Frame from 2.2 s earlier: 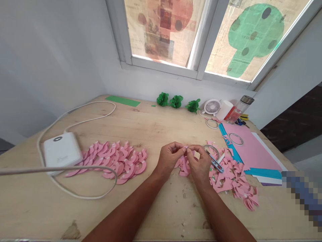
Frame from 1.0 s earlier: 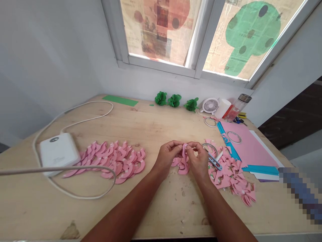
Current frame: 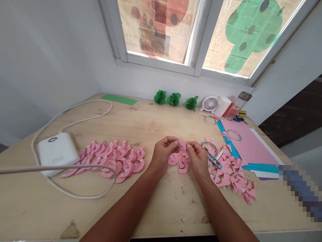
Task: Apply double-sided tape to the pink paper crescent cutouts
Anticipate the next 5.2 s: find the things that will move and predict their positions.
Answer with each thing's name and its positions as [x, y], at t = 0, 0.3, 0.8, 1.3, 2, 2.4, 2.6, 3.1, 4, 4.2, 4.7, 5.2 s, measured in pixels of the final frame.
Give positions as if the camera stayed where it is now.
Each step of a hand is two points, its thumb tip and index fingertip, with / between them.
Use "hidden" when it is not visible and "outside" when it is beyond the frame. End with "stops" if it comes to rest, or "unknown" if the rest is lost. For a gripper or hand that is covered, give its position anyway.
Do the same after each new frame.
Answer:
pink paper crescent cutout: [182, 145] [179, 141] [178, 139] [182, 136] [182, 137] [181, 137] stops
left hand: [180, 143]/[179, 142] [174, 139]/[172, 138] [175, 139]/[173, 135] [185, 143]/[184, 148] [186, 147]/[186, 148] [182, 144]/[182, 145] [182, 143]/[180, 145] stops
right hand: [188, 146]/[184, 147] [189, 145]/[184, 144] [187, 146]/[184, 147] [190, 145]/[187, 145] [186, 145]/[185, 145] [183, 147]/[182, 146] [183, 147]/[181, 148] [187, 145]/[185, 145] [207, 148]/[203, 146] stops

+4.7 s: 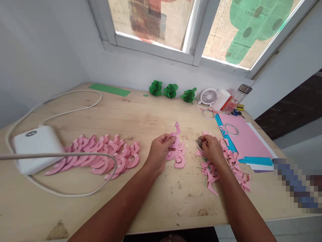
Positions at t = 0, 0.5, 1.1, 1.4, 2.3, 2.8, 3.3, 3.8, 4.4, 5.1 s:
pink paper crescent cutout: [177, 133] [177, 133] [177, 132] [176, 132] [178, 134] [191, 141] [197, 138] [196, 139] [188, 137] [186, 134]
left hand: [178, 139]/[176, 140] [177, 139]/[175, 140] [177, 138]/[175, 140] [177, 138]/[174, 140] [178, 139]/[176, 141] [193, 144]/[193, 144] [199, 143]/[197, 142] [198, 142]/[196, 142] [190, 141]/[187, 141] [188, 140]/[186, 140]
right hand: [205, 144]/[201, 141] [205, 143]/[202, 142] [203, 142]/[201, 141] [202, 141]/[200, 141] [202, 141]/[201, 143] [202, 141]/[201, 143] [202, 141]/[202, 143] [206, 138]/[205, 138] [195, 143]/[194, 143] [193, 144]/[188, 141]

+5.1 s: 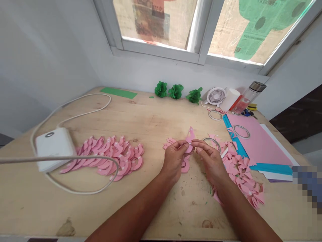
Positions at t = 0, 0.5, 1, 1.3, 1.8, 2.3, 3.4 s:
pink paper crescent cutout: [190, 138] [191, 138] [191, 138] [189, 138] [188, 137] [195, 141] [199, 142]
left hand: [191, 144]/[189, 144] [192, 145]/[189, 144] [192, 145]/[189, 144] [191, 145]/[188, 144] [190, 144]/[188, 143] [196, 148]/[194, 147] [198, 153]/[196, 145]
right hand: [197, 149]/[192, 145] [198, 148]/[192, 145] [197, 149]/[192, 145] [195, 150]/[189, 144] [197, 149]/[193, 143] [196, 150]/[195, 149] [201, 146]/[199, 152]

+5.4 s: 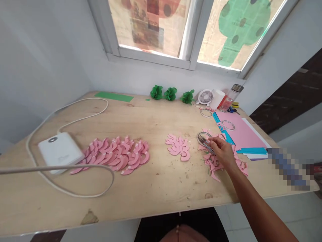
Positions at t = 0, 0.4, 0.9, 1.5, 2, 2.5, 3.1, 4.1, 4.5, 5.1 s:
blue-handled thread snips: [207, 145] [205, 140] [205, 141] [227, 135] [238, 138] [233, 137] [234, 136] [223, 133] [219, 138] [223, 131]
right hand: [209, 142]/[207, 141] [206, 143]/[205, 142] [206, 144]/[205, 145] [228, 131]/[223, 134] [245, 132]/[234, 131] [237, 132]/[230, 131] [233, 131]/[225, 130] [214, 137]/[213, 129] [214, 138]/[212, 131] [218, 134]/[214, 131]

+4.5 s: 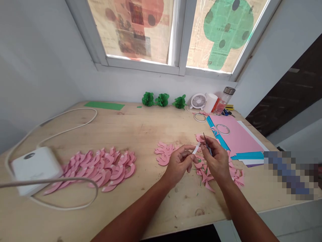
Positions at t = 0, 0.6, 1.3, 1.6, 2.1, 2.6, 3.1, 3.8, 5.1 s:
blue-handled thread snips: [208, 146] [214, 138] [215, 141] [211, 137] [196, 142] [196, 145] stops
thin double-sided tape roll: [193, 152] [193, 153] [189, 152] [187, 150] [184, 147] [186, 149] [187, 150] stops
left hand: [196, 156]/[197, 150] [194, 157]/[196, 150] [190, 154]/[192, 149] [188, 152]/[190, 148] [184, 148]/[186, 144] [187, 152]/[189, 147] [188, 152]/[189, 148] stops
right hand: [202, 146]/[201, 138] [207, 141]/[204, 137] [210, 142]/[209, 142] [209, 139]/[204, 138] [196, 143]/[189, 145] [194, 147]/[189, 146] [195, 147]/[190, 150] stops

